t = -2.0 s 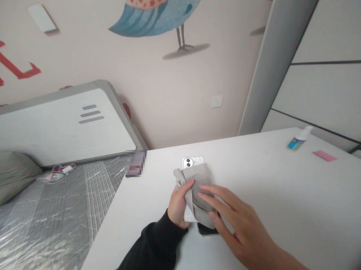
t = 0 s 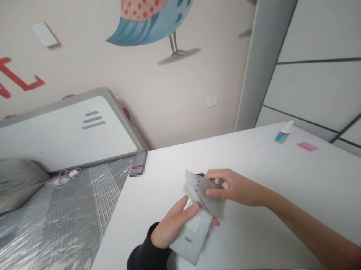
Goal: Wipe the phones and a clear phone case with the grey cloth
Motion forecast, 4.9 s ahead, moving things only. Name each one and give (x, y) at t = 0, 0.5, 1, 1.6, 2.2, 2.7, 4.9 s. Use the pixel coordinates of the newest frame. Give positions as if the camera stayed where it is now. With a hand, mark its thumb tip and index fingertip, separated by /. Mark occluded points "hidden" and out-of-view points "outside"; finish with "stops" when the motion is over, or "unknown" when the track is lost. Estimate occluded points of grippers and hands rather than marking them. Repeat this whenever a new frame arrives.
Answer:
white smartphone: (193, 227) (193, 223) (174, 206) (169, 198) (169, 196) (181, 183) hidden
grey cloth: (203, 192) (207, 192) (215, 196) (214, 198) (217, 205) (195, 217) (187, 212)
left hand: (199, 203)/(204, 198) (192, 186)/(213, 201) (163, 180)/(186, 176) (159, 175)/(172, 166) (160, 172)/(173, 164) (175, 173)/(193, 168) unknown
right hand: (202, 192)/(203, 191) (205, 193)/(208, 191) (230, 170)/(206, 174) (221, 190)/(208, 191) (226, 205)/(204, 187) (186, 253)/(180, 206) (171, 269)/(183, 196)

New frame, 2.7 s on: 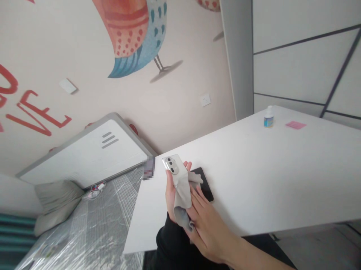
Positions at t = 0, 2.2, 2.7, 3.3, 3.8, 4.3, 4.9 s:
white smartphone: (177, 176) hidden hidden (180, 185) (183, 193) (182, 188) (175, 187)
grey cloth: (184, 197) (181, 196) (179, 184) (187, 204) (190, 187) (192, 197) (239, 193)
right hand: (182, 223)/(173, 190) (174, 236)/(179, 185) (170, 228)/(180, 182) (178, 239)/(171, 202) (179, 236)/(180, 192) (183, 253)/(179, 203) (235, 179)/(234, 175)

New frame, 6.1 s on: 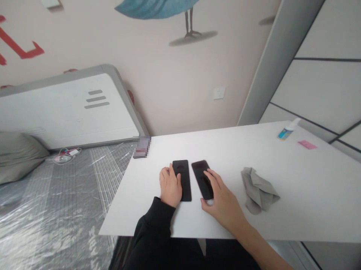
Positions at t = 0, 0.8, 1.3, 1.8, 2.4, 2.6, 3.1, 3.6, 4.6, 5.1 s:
lilac smartphone: (204, 179) (226, 242) (237, 255) (225, 238) (207, 206) (209, 193) (213, 188) stops
clear phone case: (204, 179) (219, 236) (229, 247) (218, 230) (202, 204) (204, 192) (207, 188) stops
left hand: (177, 174)/(173, 164) (221, 257)/(222, 221) outside/(232, 235) (204, 245)/(207, 230) (194, 179)/(188, 174) (205, 170)/(198, 162) (211, 168)/(203, 156) (214, 167)/(205, 159) (211, 168)/(199, 157) (227, 198)/(195, 162)
right hand: (206, 196)/(203, 172) (240, 215)/(232, 193) (236, 213)/(231, 225) (235, 211)/(228, 221) (216, 232)/(207, 218) (209, 221)/(202, 200) (213, 217)/(205, 186) (215, 219)/(207, 186) (214, 217)/(205, 188) (222, 222)/(209, 195)

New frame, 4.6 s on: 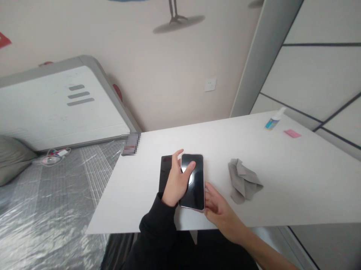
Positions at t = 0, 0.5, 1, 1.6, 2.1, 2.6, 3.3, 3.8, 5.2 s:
lilac smartphone: (192, 181) (194, 183) (195, 180) (199, 190) (199, 191) (200, 191) (182, 186) (161, 182) (193, 183)
clear phone case: (192, 181) (194, 183) (195, 180) (199, 190) (199, 191) (200, 192) (205, 195) (204, 152) (201, 164)
left hand: (195, 162)/(185, 151) (209, 192)/(180, 157) (199, 198)/(185, 155) (184, 207)/(194, 164) (183, 208)/(195, 165) (194, 213)/(195, 163) (182, 200)/(197, 184) (164, 185)/(173, 168) (177, 183)/(182, 172)
right hand: (196, 211)/(190, 182) (207, 214)/(194, 189) (213, 185)/(203, 177) (212, 191)/(200, 184) (215, 195)/(198, 184) (213, 187)/(202, 185) (211, 168)/(203, 162) (214, 147)/(214, 134) (204, 178)/(199, 176)

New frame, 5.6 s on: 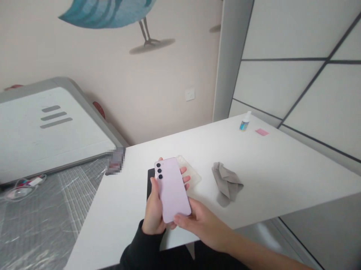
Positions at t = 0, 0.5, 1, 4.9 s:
lilac smartphone: (173, 190) (168, 184) (168, 184) (182, 183)
grey cloth: (227, 183) (222, 184) (212, 184) (167, 152)
left hand: (154, 174)/(163, 163) (156, 173)/(161, 164) (155, 173)/(162, 165) (171, 170)/(169, 158)
right hand: (171, 218)/(169, 208) (223, 172)/(227, 172) (216, 170)/(215, 170) (179, 160)/(179, 156)

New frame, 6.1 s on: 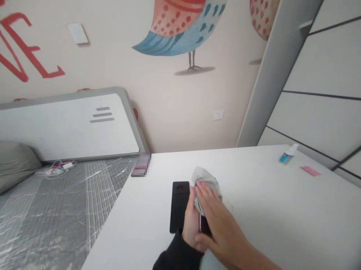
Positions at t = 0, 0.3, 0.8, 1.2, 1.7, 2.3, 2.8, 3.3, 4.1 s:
lilac smartphone: (204, 216) (197, 207) (197, 211) (203, 195) (201, 195) (210, 214) (200, 206) (203, 217) (206, 214)
grey cloth: (205, 187) (198, 190) (197, 189) (196, 199) (199, 201) (200, 182) (206, 196) (201, 200) (202, 196)
left hand: (191, 187)/(206, 182) (183, 186)/(201, 182) (185, 189)/(197, 179) (185, 190)/(199, 184) (184, 187)/(207, 183) (192, 188)/(214, 183) (184, 187)/(202, 182) (183, 186)/(207, 179) (189, 191)/(211, 183)
right hand: (189, 236)/(196, 190) (181, 231)/(195, 191) (179, 223)/(195, 180) (196, 215)/(193, 190) (189, 236)/(188, 206) (203, 182)/(199, 182) (189, 224)/(190, 194) (198, 194)/(201, 171) (205, 188)/(208, 172)

